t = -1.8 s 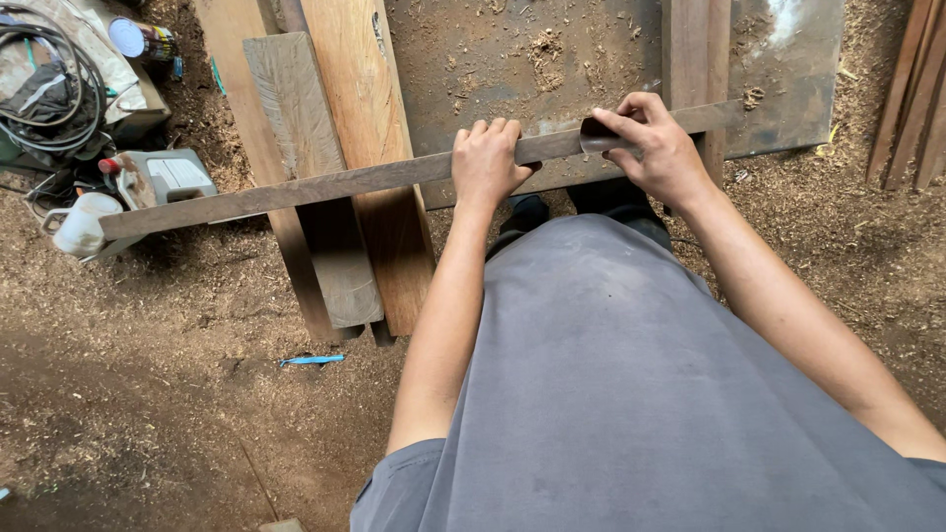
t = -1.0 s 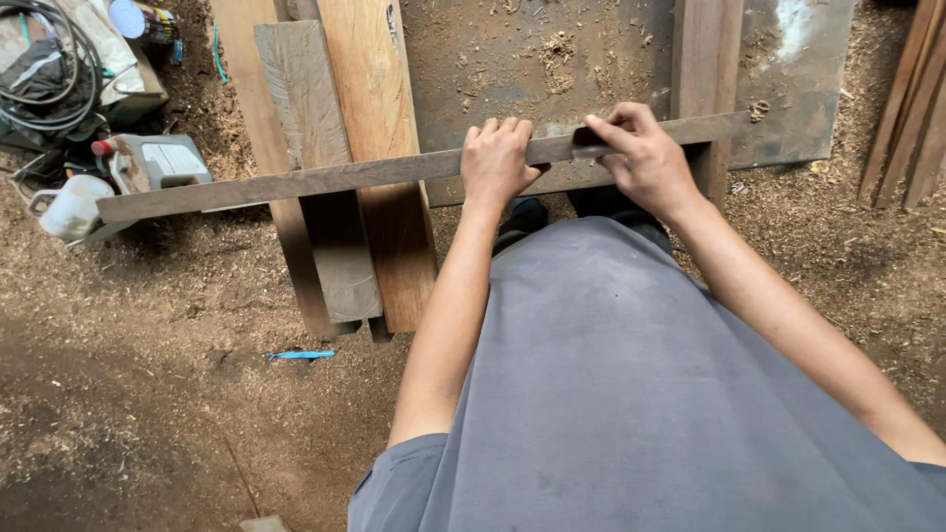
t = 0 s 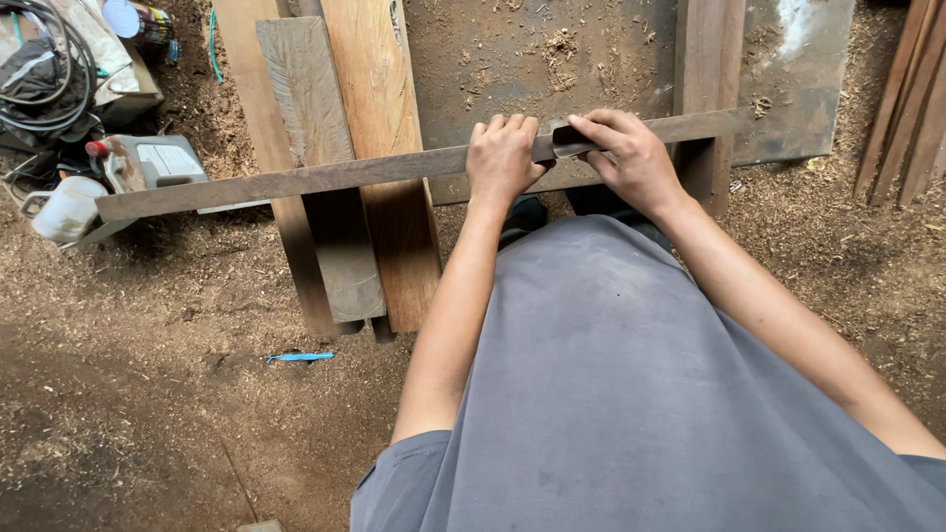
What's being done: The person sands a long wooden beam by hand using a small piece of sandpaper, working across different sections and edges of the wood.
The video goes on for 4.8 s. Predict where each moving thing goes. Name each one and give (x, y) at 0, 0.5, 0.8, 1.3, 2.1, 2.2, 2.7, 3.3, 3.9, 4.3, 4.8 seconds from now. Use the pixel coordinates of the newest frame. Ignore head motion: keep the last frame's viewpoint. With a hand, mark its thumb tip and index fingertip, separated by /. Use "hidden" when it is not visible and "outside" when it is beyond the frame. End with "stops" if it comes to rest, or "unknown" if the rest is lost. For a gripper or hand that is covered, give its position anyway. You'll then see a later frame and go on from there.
long dark wooden beam: (426, 163) (429, 163) (424, 165) (417, 165) (438, 154) (437, 160) (438, 158) (445, 155) (454, 154) (458, 151) (463, 162)
small folded brown sandpaper: (575, 139) (574, 141) (629, 137) (564, 129) (541, 128) (545, 134) (555, 134) (629, 116) (675, 115) (648, 117) (632, 136)
left hand: (541, 160)/(528, 136) (543, 161)/(530, 136) (536, 166)/(524, 138) (521, 174)/(505, 134) (510, 163)/(497, 132) (507, 162)/(494, 130) (505, 160)/(493, 130) (520, 167)/(510, 125) (553, 165)/(536, 124) (560, 164)/(543, 132) (563, 167)/(546, 138)
right hand: (584, 157)/(572, 119) (587, 158)/(584, 113) (630, 151)/(626, 126) (581, 141)/(585, 131) (554, 156)/(548, 142) (561, 151)/(555, 139) (568, 153)/(562, 144) (632, 140)/(625, 130) (676, 136)/(672, 126) (660, 142)/(652, 131) (642, 159)/(639, 145)

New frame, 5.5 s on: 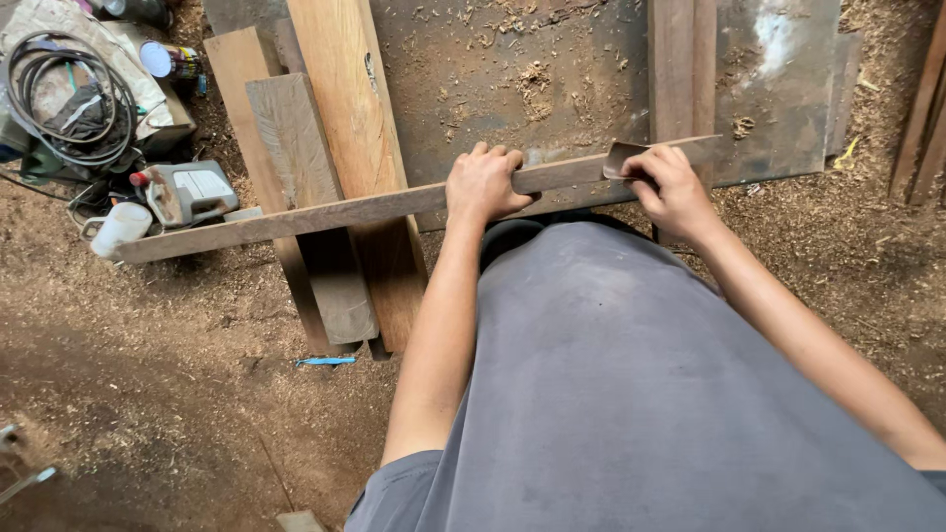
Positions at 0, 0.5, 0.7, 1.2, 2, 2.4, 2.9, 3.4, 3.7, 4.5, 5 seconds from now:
long dark wooden beam: (423, 199) (417, 199) (420, 197) (401, 200) (391, 200) (404, 199) (408, 196) (409, 197) (410, 199) (408, 186) (401, 189)
small folded brown sandpaper: (622, 160) (617, 161) (566, 171) (550, 168) (644, 148) (571, 163) (583, 162) (607, 160) (628, 159) (552, 147) (476, 154)
left hand: (528, 197)/(515, 164) (525, 198)/(515, 164) (527, 198)/(517, 164) (517, 197)/(507, 165) (516, 197)/(505, 164) (515, 197)/(505, 165) (515, 197)/(508, 161) (514, 198)/(507, 162) (513, 199)/(505, 166) (442, 199)/(425, 165) (437, 200)/(419, 171)
right hand: (631, 185)/(624, 172) (628, 183)/(620, 171) (584, 194)/(579, 183) (563, 191)/(560, 181) (655, 169)/(651, 159) (582, 179)/(578, 166) (594, 178)/(589, 170) (617, 175)/(613, 168) (640, 176)/(636, 168) (565, 165)/(561, 157) (495, 181)/(489, 170)

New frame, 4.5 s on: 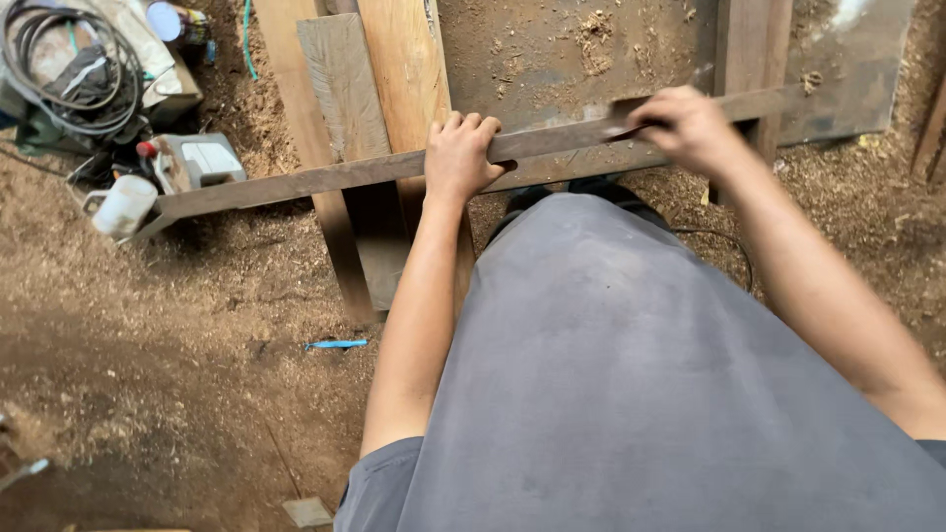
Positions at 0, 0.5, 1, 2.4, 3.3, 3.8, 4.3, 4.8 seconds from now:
long dark wooden beam: (476, 152) (467, 155) (472, 154) (452, 157) (440, 157) (444, 155) (447, 163) (445, 140)
small folded brown sandpaper: (627, 118) (554, 120) (542, 139) (520, 136) (572, 135) (597, 130) (602, 131) (646, 99)
left hand: (510, 168)/(497, 129) (504, 169)/(489, 137) (501, 167)/(490, 138) (494, 151)/(490, 127) (532, 157)/(528, 121) (570, 159)/(571, 110) (582, 158)/(564, 122) (592, 147)/(573, 90)
right hand: (639, 137)/(635, 129) (572, 148)/(567, 137) (556, 159)/(554, 144) (538, 162)/(535, 152) (588, 162)/(583, 148) (616, 156)/(609, 140) (618, 153)/(616, 140) (655, 122)/(656, 108)

